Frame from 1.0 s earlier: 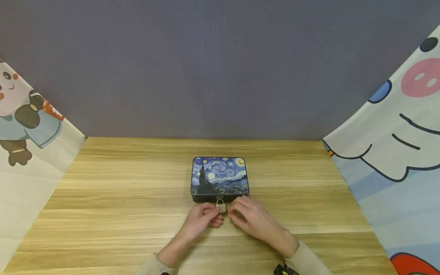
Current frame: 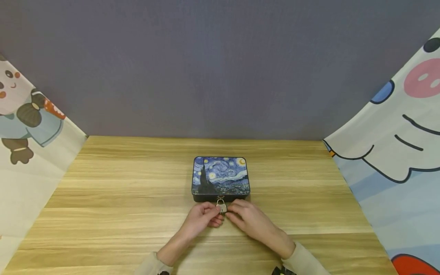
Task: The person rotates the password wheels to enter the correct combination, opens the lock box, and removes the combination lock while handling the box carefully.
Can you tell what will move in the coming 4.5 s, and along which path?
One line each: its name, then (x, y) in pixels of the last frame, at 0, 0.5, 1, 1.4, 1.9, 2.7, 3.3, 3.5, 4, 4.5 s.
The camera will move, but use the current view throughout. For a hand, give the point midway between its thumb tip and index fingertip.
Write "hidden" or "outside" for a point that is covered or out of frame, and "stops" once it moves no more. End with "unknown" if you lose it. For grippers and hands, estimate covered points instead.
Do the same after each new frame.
right hand: (227, 216) (226, 215) (227, 215) (227, 216) (226, 216) (226, 217) (227, 211) (228, 209) (228, 206) (227, 205)

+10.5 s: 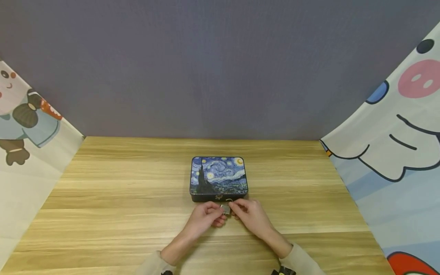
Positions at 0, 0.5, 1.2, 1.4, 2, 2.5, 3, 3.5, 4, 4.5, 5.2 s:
small metal combination padlock: (225, 209) (228, 208) (234, 208) (235, 207) (240, 207) (245, 207) (248, 207) (251, 207) stops
left hand: (226, 212) (229, 213) (231, 212) (232, 213) (236, 212) (242, 211) (246, 212) (250, 213) stops
right hand: (231, 209) (233, 210) (239, 209) (241, 208) (246, 208) (251, 206) (254, 206) (256, 205) stops

